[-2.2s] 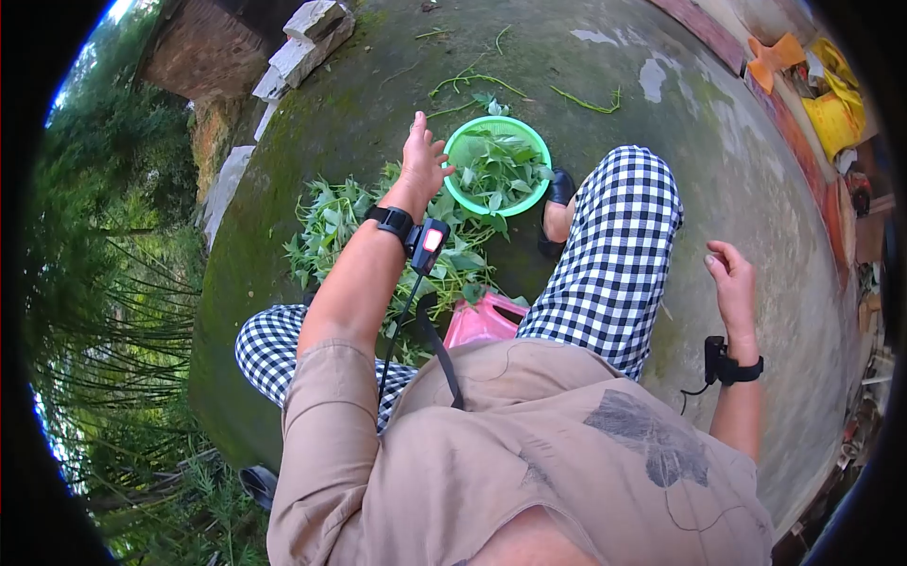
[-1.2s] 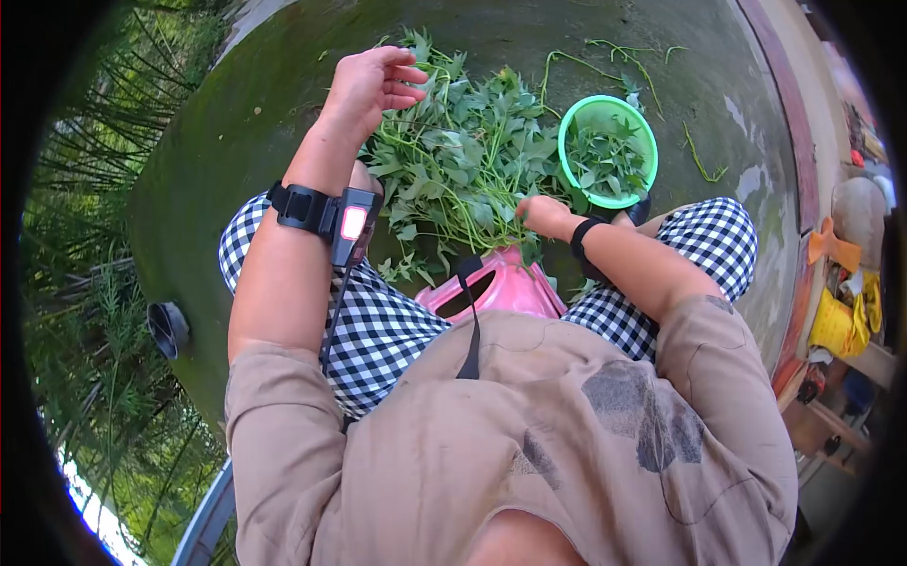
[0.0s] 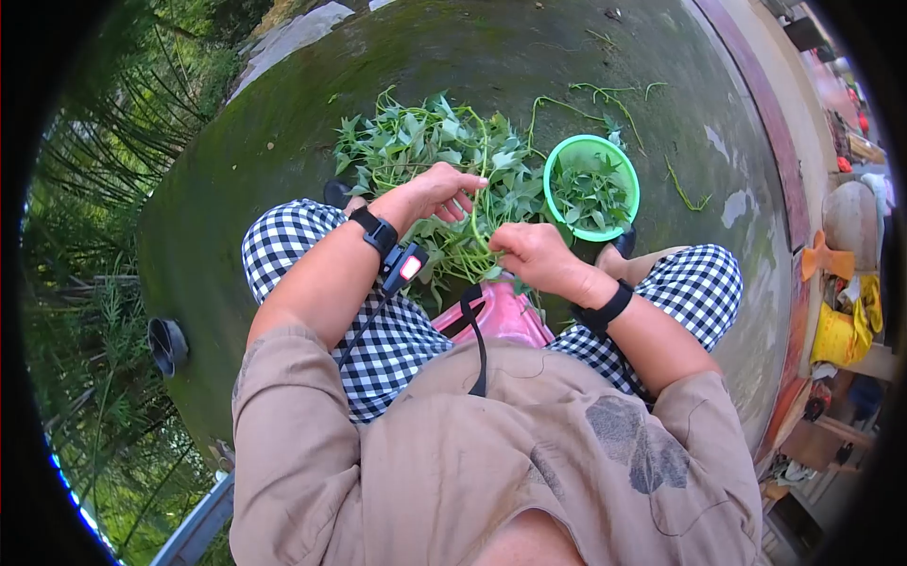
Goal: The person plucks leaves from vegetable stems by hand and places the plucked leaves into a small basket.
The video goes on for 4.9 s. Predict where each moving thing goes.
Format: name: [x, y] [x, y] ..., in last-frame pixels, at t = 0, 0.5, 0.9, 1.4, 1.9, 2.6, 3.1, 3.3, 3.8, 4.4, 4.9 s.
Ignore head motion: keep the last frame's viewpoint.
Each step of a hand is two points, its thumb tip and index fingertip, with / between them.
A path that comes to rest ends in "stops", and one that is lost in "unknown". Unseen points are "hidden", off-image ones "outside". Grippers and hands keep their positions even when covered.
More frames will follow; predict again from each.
long leafy green vine stem: [480, 191] [486, 118] [558, 121] [548, 62] [597, 56] [577, 63] [579, 75] [567, 95] [535, 104] [531, 147] [516, 146]
left hand: [482, 185]/[474, 197] [477, 151]/[471, 145] [498, 194]/[500, 184] [484, 186]/[483, 174] [482, 142]/[476, 131] [549, 129]/[571, 84] [535, 138]/[552, 93] [469, 107]/[473, 86] [469, 92]/[469, 82] [491, 133]/[493, 127] [477, 111]/[478, 114]
right hand: [502, 259]/[497, 248] [528, 166]/[533, 160] [565, 113]/[567, 113] [561, 109]/[560, 102] [622, 85]/[610, 111] [553, 118]/[531, 105] [563, 115]/[546, 103] [574, 121]/[565, 105] [559, 141]/[550, 135] [543, 158]/[539, 155] [536, 165]/[538, 164]

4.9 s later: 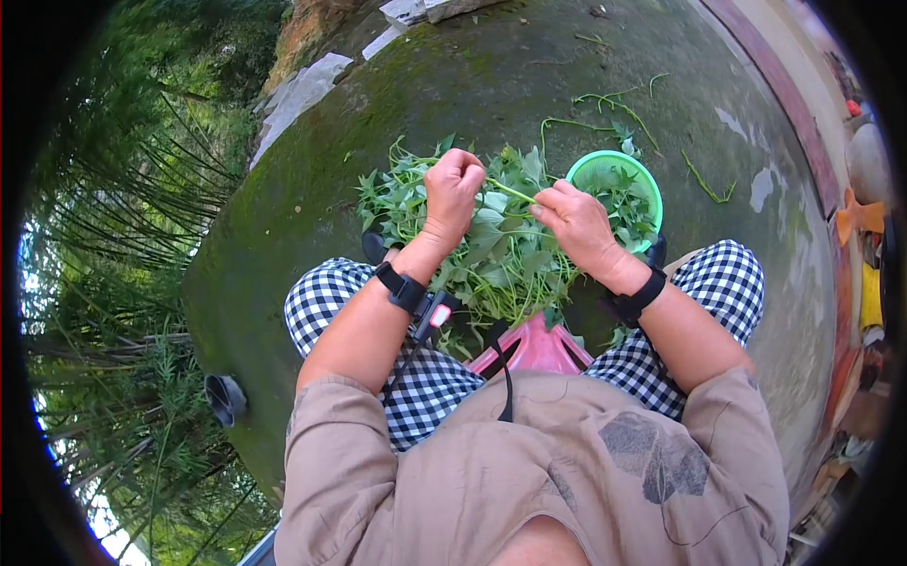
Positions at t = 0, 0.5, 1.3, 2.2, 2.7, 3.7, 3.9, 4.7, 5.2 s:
long leafy green vine stem: [516, 194] [543, 168] [514, 164] [508, 182] [529, 166] [533, 167] [521, 175] [539, 177] [533, 181]
small bunch of plucked leaves: hidden [393, 140] hidden hidden hidden [402, 173] hidden hidden hidden
left hand: [473, 166]/[475, 169] [378, 126]/[390, 125] [477, 151]/[476, 147] [465, 165]/[461, 170] [475, 167]/[476, 157] [392, 137]/[402, 134] [445, 167]/[446, 142] [414, 163]/[419, 171] [495, 191]/[493, 188]
right hand: [536, 210]/[540, 207] [571, 192]/[563, 199] [550, 196]/[539, 208] [547, 203]/[537, 213] [567, 195]/[554, 207] [571, 197]/[564, 210] [563, 202]/[557, 215] [570, 197]/[569, 205] [550, 199]/[549, 211]

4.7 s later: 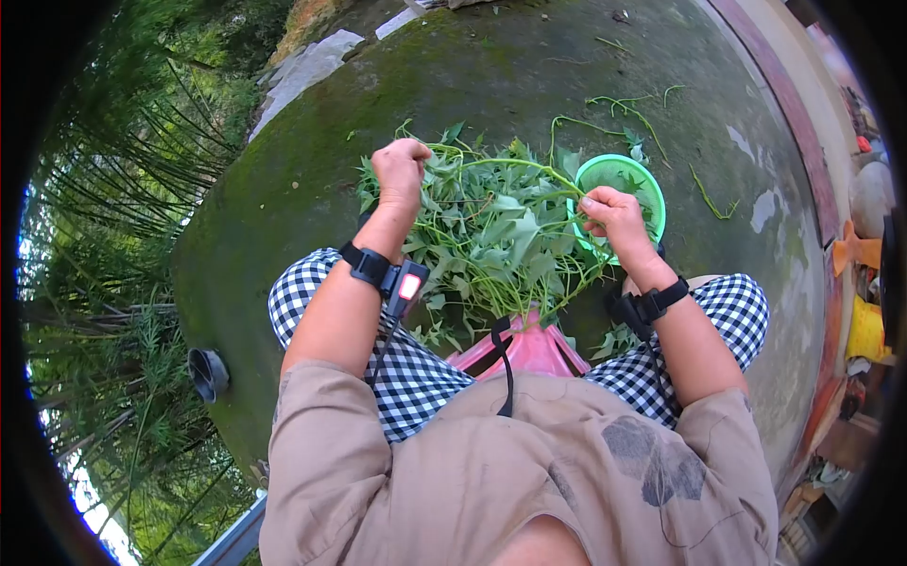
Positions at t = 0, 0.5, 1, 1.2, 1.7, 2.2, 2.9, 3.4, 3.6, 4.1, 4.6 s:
long leafy green vine stem: [553, 175] [547, 180] [535, 183] [529, 187] [515, 193] [518, 183] [527, 180] [553, 180] [555, 181] [539, 183] [528, 187]
small bunch of plucked leaves: hidden hidden hidden hidden hidden hidden [438, 161] [450, 159] [473, 147] hidden hidden
left hand: [421, 147]/[426, 156] [505, 185]/[504, 182] [526, 193]/[527, 186] [528, 199]/[525, 194] [483, 174]/[488, 184] [503, 187]/[503, 176] [436, 137]/[445, 140] [429, 123]/[443, 121] [493, 157]/[489, 154] [535, 192]/[532, 187] [521, 192]/[518, 200]
right hand: [583, 200]/[581, 208] [563, 200]/[560, 212] [544, 198]/[545, 214] [542, 204]/[545, 218] [529, 212]/[535, 212] [534, 211]/[538, 215] [543, 210]/[551, 212] [559, 207]/[564, 211] [561, 204]/[564, 212] [548, 205]/[551, 216] [536, 205]/[539, 217]

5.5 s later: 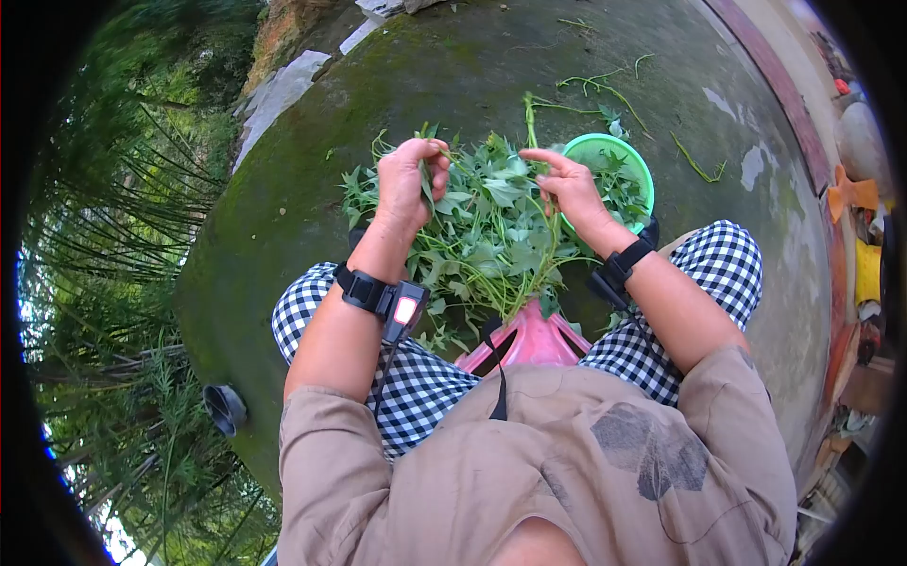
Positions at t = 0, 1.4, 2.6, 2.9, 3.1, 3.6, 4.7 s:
long leafy green vine stem: [540, 173] [522, 189] [526, 182] [531, 177] [530, 177] [522, 178] [555, 174]
small bunch of plucked leaves: [427, 175] [512, 210] [500, 198] [503, 200] [503, 201] [494, 195] [368, 178]
left hand: [431, 146]/[442, 147] [508, 218]/[501, 211] [506, 209]/[500, 213] [510, 210]/[498, 216] [509, 216]/[498, 220] [509, 203]/[502, 208] [363, 136]/[375, 153]
right hand: [539, 180]/[525, 161] [522, 221]/[523, 215] [520, 216]/[521, 207] [520, 208]/[519, 203] [518, 207]/[517, 204] [516, 213]/[514, 203] [539, 195]/[539, 196]

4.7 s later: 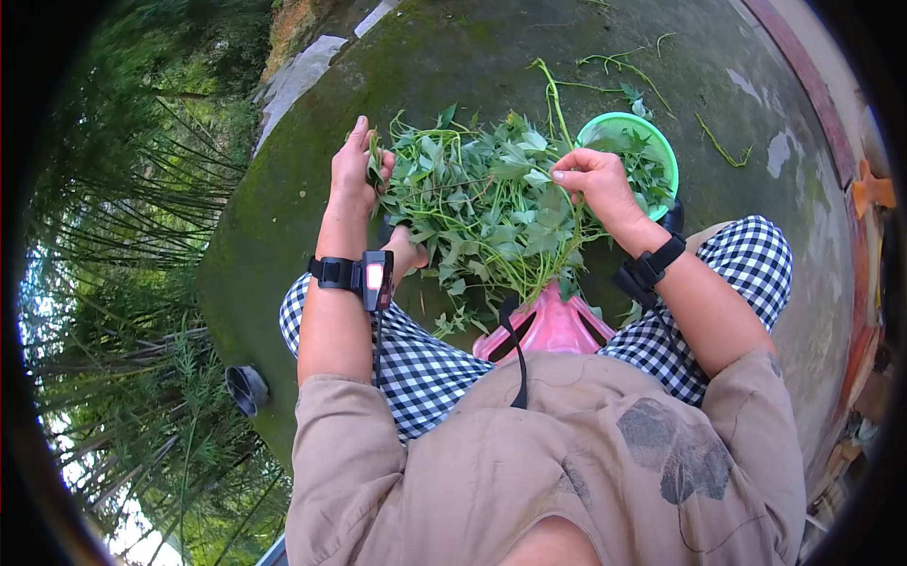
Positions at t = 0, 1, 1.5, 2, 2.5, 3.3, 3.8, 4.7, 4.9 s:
long leafy green vine stem: [571, 153] [540, 153] [535, 155] [547, 166] [555, 195] [567, 132] [501, 150] [490, 94] [509, 113]
small bunch of plucked leaves: [376, 160] [495, 187] [482, 195] [478, 174] [580, 143] [623, 150] hidden hidden hidden
left hand: [368, 118]/[383, 134] [523, 189]/[527, 159] [499, 179]/[513, 164] [499, 151]/[513, 141] [596, 100]/[610, 119] [528, 135]/[529, 140] [514, 166]/[522, 172] [395, 104]/[399, 99] [458, 102]/[463, 91]
right hand: [555, 175]/[554, 176] [522, 171]/[521, 172] [520, 175]/[514, 160] [540, 203]/[544, 197] [560, 212]/[554, 210] [562, 160]/[549, 150] [540, 145]/[539, 107] [532, 127]/[522, 134] [535, 144]/[526, 151]

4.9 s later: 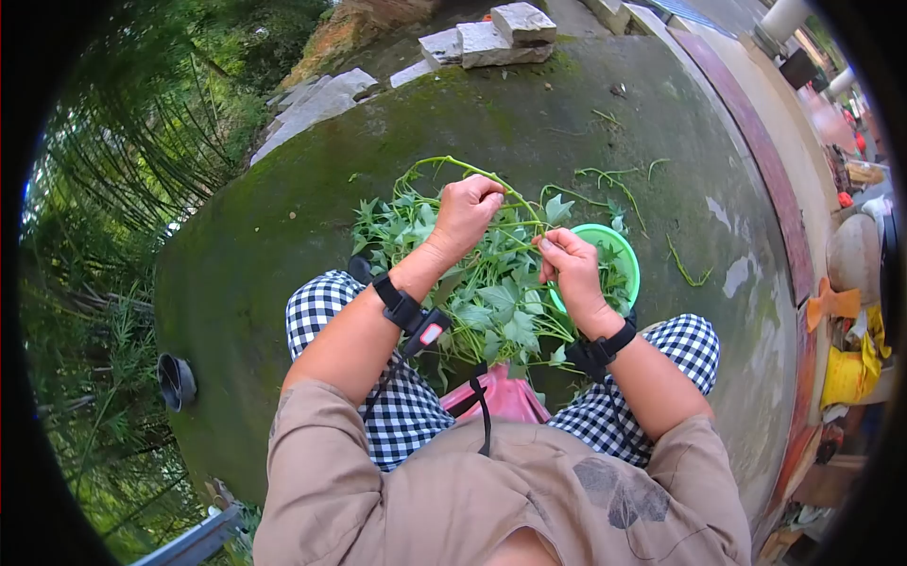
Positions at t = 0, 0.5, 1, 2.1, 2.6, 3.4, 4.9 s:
long leafy green vine stem: [531, 214] [536, 216] [523, 224] [530, 229] [538, 225] [537, 231] [534, 234]
left hand: [498, 194]/[503, 186] [505, 196]/[505, 193] [495, 194]/[496, 201] [500, 195]/[496, 202] [496, 184]/[504, 189] [440, 144]/[445, 145] [506, 208]/[506, 216]

